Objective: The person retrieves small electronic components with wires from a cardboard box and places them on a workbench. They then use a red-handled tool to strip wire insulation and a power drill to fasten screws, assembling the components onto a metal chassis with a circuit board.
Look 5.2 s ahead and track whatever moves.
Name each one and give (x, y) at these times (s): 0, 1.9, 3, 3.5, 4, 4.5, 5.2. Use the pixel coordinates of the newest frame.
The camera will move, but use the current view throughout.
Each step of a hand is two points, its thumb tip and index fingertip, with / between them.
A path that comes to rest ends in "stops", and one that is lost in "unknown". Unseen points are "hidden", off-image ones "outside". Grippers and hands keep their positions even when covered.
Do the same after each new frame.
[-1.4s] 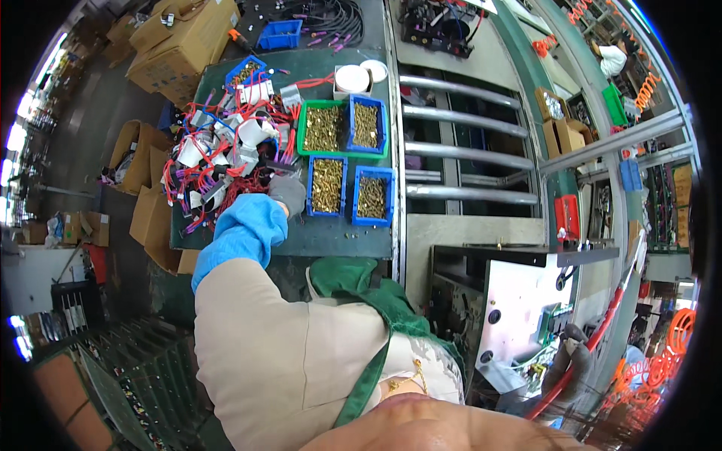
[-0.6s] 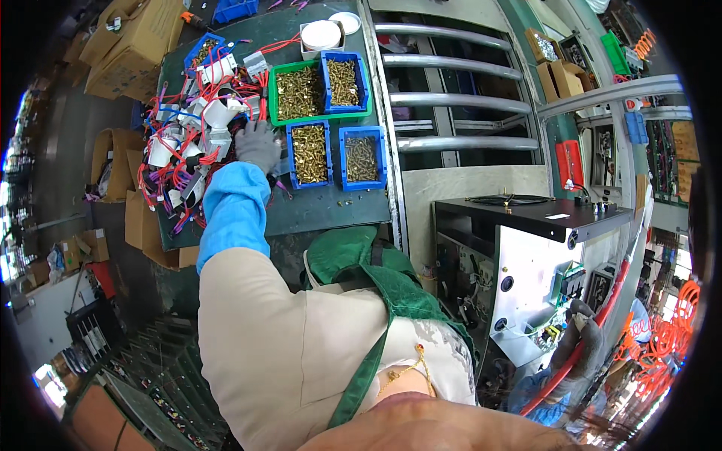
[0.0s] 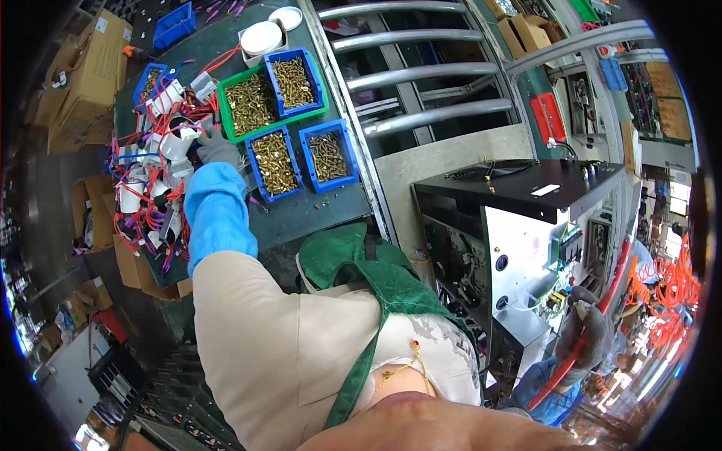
red-handled brush: (582, 341) (597, 268) (637, 243) (306, 5) (314, 32) (322, 47) (349, 59)
left hand: (228, 145)/(214, 133) (524, 251)/(543, 232) (378, 190)/(384, 178) (245, 96)/(243, 81) (265, 78)/(259, 64) (264, 80)/(257, 65) (202, 136)/(197, 121)
right hand: (581, 306)/(585, 307) (583, 260)/(599, 254) (623, 240)/(632, 203) (281, 8)/(288, 13) (304, 26)/(299, 35) (329, 37)/(321, 43) (382, 52)/(365, 54)

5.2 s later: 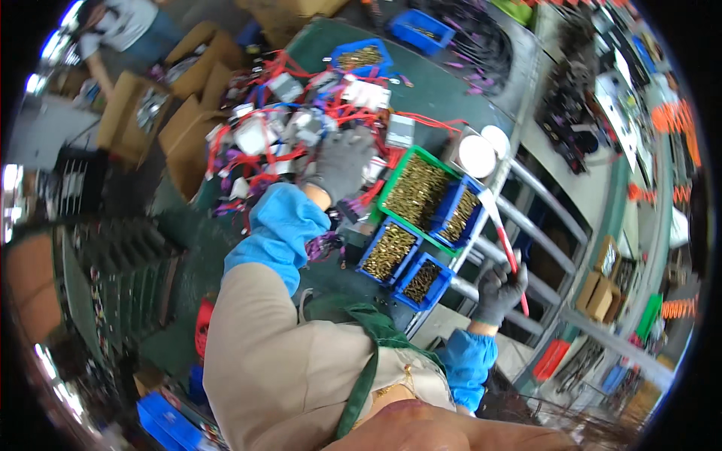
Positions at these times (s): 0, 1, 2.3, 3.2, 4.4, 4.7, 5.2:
red-handled brush: (505, 245) (500, 308) (498, 330) (498, 336) (512, 319) (488, 323) (476, 303)
wired capacitor and rectifier assembly: (349, 157) (349, 157) (349, 157) (378, 206) (373, 259) (377, 261) (368, 251)
left hand: (364, 171)/(373, 153) (352, 213)/(353, 186) (377, 129)/(376, 122) (378, 205)/(406, 198) (381, 264)/(390, 242) (380, 271)/(386, 255) (369, 266)/(376, 246)
right hand: (525, 266)/(516, 254) (519, 333)/(513, 318) (513, 357)/(509, 339) (511, 364)/(508, 346) (526, 362)/(526, 332) (516, 340)/(504, 327) (494, 301)/(478, 292)

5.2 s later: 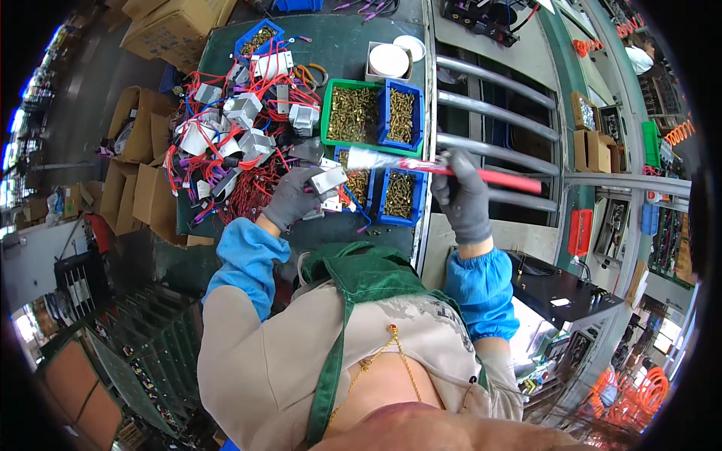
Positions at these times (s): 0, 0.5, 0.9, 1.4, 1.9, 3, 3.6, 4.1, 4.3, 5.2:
red-handled brush: (440, 169) (418, 173) (428, 174) (427, 178) (443, 167) (432, 174) (433, 175) (401, 175) (411, 177) (432, 161)
right hand: (455, 157)/(437, 159) (413, 164)/(406, 171) (410, 164)/(404, 171) (411, 169)/(405, 177) (438, 163)/(427, 166) (413, 172)/(403, 172) (421, 171)/(412, 168) (405, 174)/(387, 172) (414, 172)/(401, 171) (475, 158)/(453, 153)

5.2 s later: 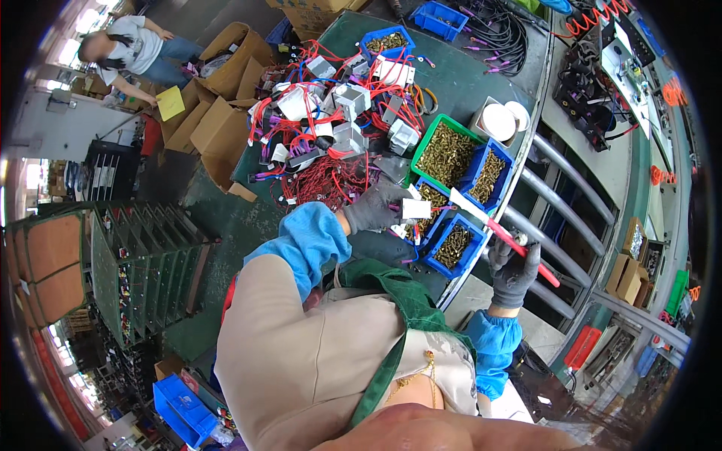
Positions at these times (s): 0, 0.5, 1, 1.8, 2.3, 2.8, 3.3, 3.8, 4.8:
red-handled brush: (502, 233) (493, 240) (483, 230) (569, 175) (536, 130) stops
wired capacitor and rectifier assembly: (415, 213) (406, 213) (405, 214) (401, 203) (397, 201) (398, 196) (388, 194) (380, 189) (393, 217)
left hand: (411, 225)/(415, 207) (403, 221)/(410, 199) (404, 225)/(409, 206) (402, 214)/(406, 196) (399, 210)/(403, 192) (403, 203)/(407, 187) (381, 196)/(375, 167) (361, 189)/(350, 186) (389, 228)/(393, 215)
right hand: (537, 247)/(521, 234) (515, 239)/(503, 238) (483, 220)/(474, 229) (541, 169)/(544, 163) (492, 182)/(489, 180) (445, 237)/(446, 239) (453, 234)/(452, 228) (470, 258)/(472, 249) outside

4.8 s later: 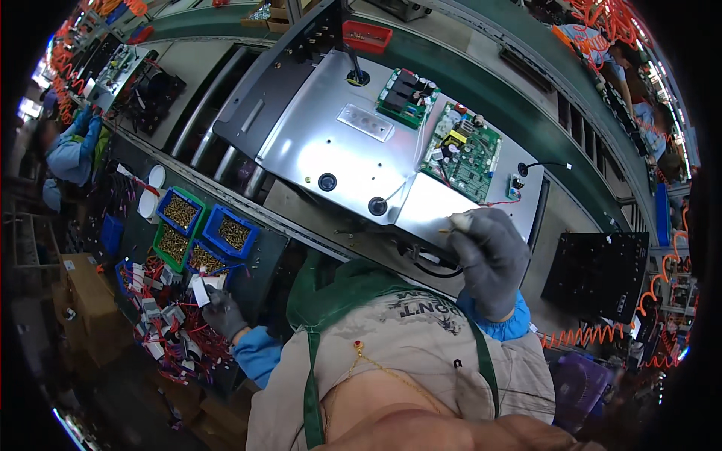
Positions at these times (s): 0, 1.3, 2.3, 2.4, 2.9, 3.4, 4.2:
wired capacitor and rectifier assembly: (206, 290) (439, 12) (402, 58) (400, 58) (403, 62) (403, 62) (402, 55)
small brass screw: (446, 231) (488, 198) hidden hidden hidden hidden hidden
left hand: (212, 293)/(208, 289) outside (391, 66)/(406, 65) (391, 65)/(407, 66) (392, 69)/(409, 66) (393, 72)/(403, 68) (393, 74)/(405, 73)
right hand: (454, 238)/(461, 221) (492, 215)/(496, 205) (408, 85)/(409, 74) (407, 86)/(409, 76) (409, 92)/(411, 79) (411, 80)/(418, 76) (380, 85)/(377, 67)

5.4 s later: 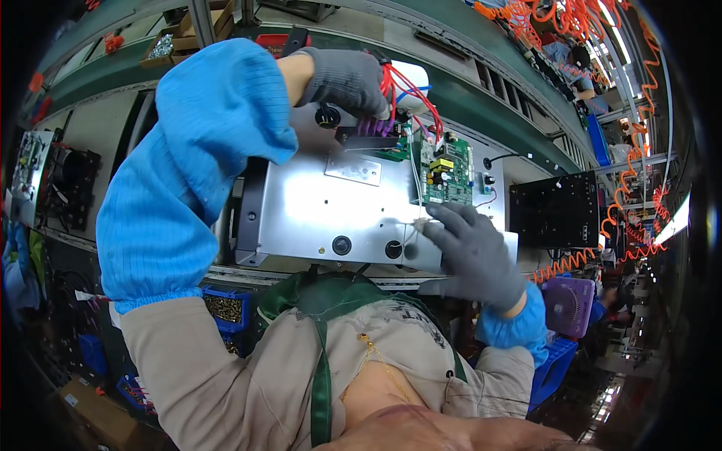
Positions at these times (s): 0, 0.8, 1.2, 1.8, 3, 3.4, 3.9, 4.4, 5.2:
wired capacitor and rectifier assembly: (389, 104) (380, 102) (379, 99) (339, 94) (372, 112) (377, 115) (370, 107) (374, 110) (372, 114)
pneumatic screwdriver with orange coiled hose: hidden hidden hidden (457, 290) hidden (501, 182) (504, 180) (519, 124) (476, 113)
left hand: (384, 118)/(365, 107) (359, 110)/(360, 101) (344, 118)/(348, 95) (307, 109)/(311, 89) (343, 121)/(348, 105) (347, 124)/(354, 112) (364, 116)/(354, 109) (365, 118)/(357, 109) (369, 124)/(361, 117)
right hand: (428, 267)/(425, 226) (429, 260)/(425, 246) (424, 258)/(424, 246) (457, 296)/(460, 294) unknown

